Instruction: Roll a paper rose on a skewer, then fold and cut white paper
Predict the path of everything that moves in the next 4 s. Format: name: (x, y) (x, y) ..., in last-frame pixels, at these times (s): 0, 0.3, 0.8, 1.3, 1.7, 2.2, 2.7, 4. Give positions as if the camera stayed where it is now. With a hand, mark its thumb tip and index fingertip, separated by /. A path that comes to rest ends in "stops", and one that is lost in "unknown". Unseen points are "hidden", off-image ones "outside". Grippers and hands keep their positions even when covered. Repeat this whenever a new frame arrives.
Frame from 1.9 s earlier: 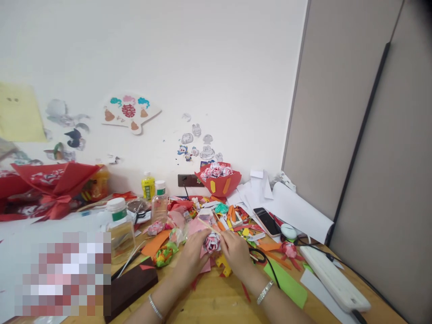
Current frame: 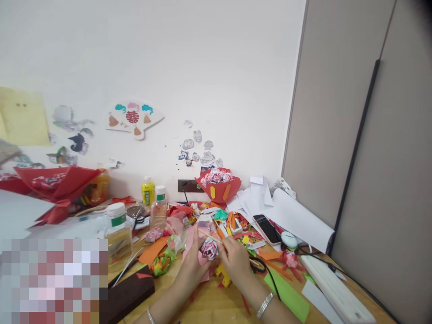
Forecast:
left hand: (209, 257)/(200, 227) (208, 257)/(202, 227) (207, 259)/(207, 231) (208, 258)/(207, 233) (208, 259)/(215, 241) (216, 265)/(218, 242) (215, 258)/(208, 243) (213, 255)/(214, 247)
right hand: (220, 243)/(219, 250) (221, 243)/(218, 253) (219, 241)/(224, 259) (223, 239)/(221, 243) (223, 241)/(222, 246) (221, 242)/(222, 251) (223, 240)/(225, 254) (221, 245)/(219, 247)

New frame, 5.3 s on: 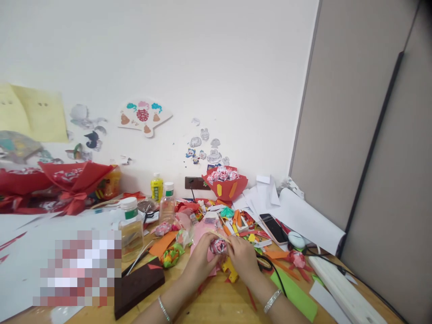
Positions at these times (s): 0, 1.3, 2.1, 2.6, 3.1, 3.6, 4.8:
right hand: (230, 241)/(228, 245) (229, 241)/(228, 244) (229, 241)/(227, 246) (229, 241)/(228, 245) (229, 242)/(228, 246) (227, 243)/(225, 246) (220, 242)/(225, 251)

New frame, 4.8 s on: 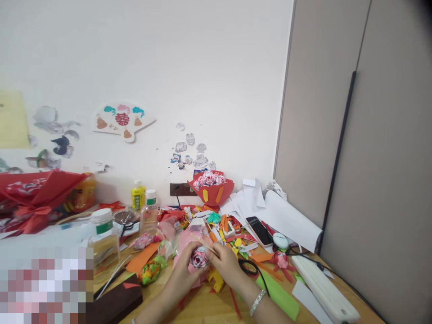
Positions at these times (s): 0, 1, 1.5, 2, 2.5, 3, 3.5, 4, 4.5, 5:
red and white paper rose: (199, 259) (198, 255) (199, 252) (198, 254) (197, 250) (196, 251) (195, 247) (194, 245) stops
wooden skewer: (213, 251) (214, 249) (217, 244) (237, 232) (228, 259) (218, 279) (219, 271) (217, 276) (222, 267) (233, 247)
left hand: (205, 264)/(204, 246) (201, 260)/(203, 243) (200, 258)/(200, 239) (199, 260)/(201, 244) (198, 256)/(199, 240) (195, 255)/(198, 241) (196, 253)/(194, 233) stops
right hand: (206, 251)/(211, 260) (210, 249)/(214, 260) (215, 243)/(214, 251) (235, 232)/(228, 236) (215, 256)/(209, 261) (208, 264)/(199, 263) (208, 260)/(199, 258) (208, 262)/(199, 258) (208, 256)/(200, 254) (223, 247)/(217, 247)

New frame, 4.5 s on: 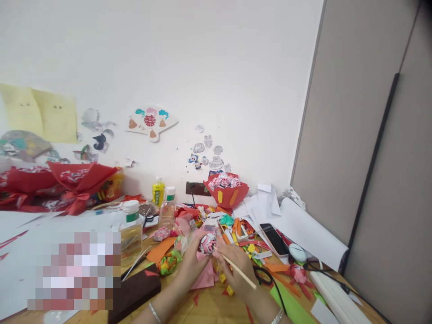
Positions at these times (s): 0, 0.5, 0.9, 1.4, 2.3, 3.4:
red and white paper rose: (208, 243) (205, 244) (201, 237) (195, 235) (197, 239) (200, 240)
wooden skewer: (236, 269) (249, 251) (229, 244) (221, 252) (223, 255) (223, 258)
left hand: (209, 251)/(209, 233) (209, 250)/(207, 233) (198, 232)/(204, 235) (190, 226)/(199, 238) (198, 234)/(200, 237) (202, 240)/(203, 238)
right hand: (223, 256)/(215, 253) (239, 250)/(232, 249) (233, 247)/(229, 248) (224, 253)/(224, 259) (223, 255)/(220, 249) (224, 257)/(219, 257)

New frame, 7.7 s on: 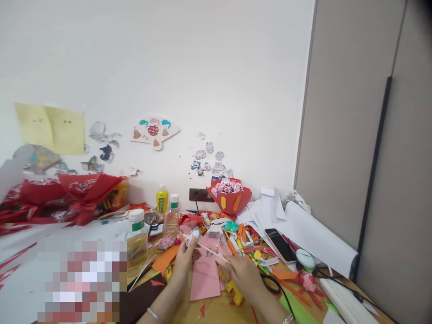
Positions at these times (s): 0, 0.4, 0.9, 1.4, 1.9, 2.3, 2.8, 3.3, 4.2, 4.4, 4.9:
right hand: (227, 261)/(224, 266) (227, 261)/(227, 267) (232, 259)/(231, 263) (232, 258)/(231, 267) (235, 259)/(229, 257) (232, 258)/(231, 262) (232, 260)/(229, 266) (235, 258)/(230, 258) (239, 255)/(236, 258) stops

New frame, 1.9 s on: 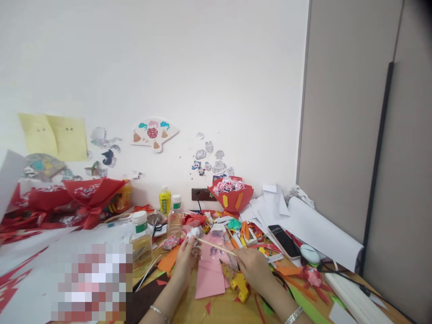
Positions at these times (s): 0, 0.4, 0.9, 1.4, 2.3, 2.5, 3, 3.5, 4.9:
red and white paper rose: (194, 235) (193, 236) (190, 235) (192, 235) (187, 236) (187, 236) (186, 240) (187, 240) (184, 240)
left hand: (195, 236)/(196, 237) (195, 236)/(196, 239) (190, 235)/(192, 239) (194, 235)/(195, 239) (198, 237)/(190, 237) (199, 240)/(190, 237) stops
right hand: (238, 257)/(232, 255) (236, 257)/(235, 260) (235, 259)/(233, 265) (239, 256)/(234, 257) (242, 253)/(239, 256) (244, 253)/(240, 255) (243, 254)/(240, 255) (241, 254)/(240, 257) (239, 255)/(237, 261)

